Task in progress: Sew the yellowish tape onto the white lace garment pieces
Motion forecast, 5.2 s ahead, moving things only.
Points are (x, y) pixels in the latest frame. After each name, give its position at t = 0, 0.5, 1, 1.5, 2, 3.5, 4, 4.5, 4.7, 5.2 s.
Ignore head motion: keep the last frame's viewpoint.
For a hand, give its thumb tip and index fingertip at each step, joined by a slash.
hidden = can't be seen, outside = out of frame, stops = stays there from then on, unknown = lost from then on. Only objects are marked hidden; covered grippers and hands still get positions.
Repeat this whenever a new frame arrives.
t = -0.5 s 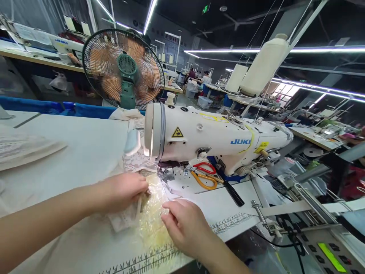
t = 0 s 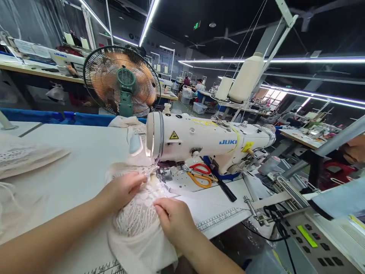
white lace garment piece: (139, 213) (136, 212) (140, 215) (142, 211) (144, 205) (148, 196) (150, 191) (154, 190) (149, 182) (147, 184)
left hand: (138, 182)/(145, 184) (136, 189)/(147, 183) (136, 194)/(150, 186) (141, 189)/(149, 185) (141, 178)/(153, 177) (142, 180)/(137, 175) unknown
right hand: (153, 211)/(147, 210) (149, 243)/(148, 221) (163, 231)/(157, 222) (166, 221)/(160, 211) (166, 214)/(160, 206) (169, 210)/(159, 184) (172, 208)/(160, 194) (176, 209)/(167, 206) (182, 213)/(173, 216) (183, 225)/(172, 222)

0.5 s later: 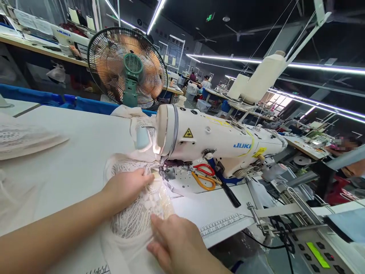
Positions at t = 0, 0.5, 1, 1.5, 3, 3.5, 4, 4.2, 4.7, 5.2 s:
white lace garment piece: (136, 209) (139, 213) (142, 209) (144, 202) (149, 194) (151, 188) (156, 188) (152, 179) (149, 180) (147, 169)
left hand: (137, 185)/(147, 179) (136, 190)/(150, 182) (142, 185)/(150, 181) (143, 174)/(154, 173) (144, 176)/(138, 170) unknown
right hand: (148, 245)/(148, 220) (164, 232)/(157, 222) (167, 223)/(160, 211) (167, 214)/(161, 205) (170, 211)/(161, 182) (174, 209)/(162, 192) (178, 210)/(168, 206) (185, 216)/(174, 218) (185, 229)/(173, 224) (178, 216)/(167, 210)

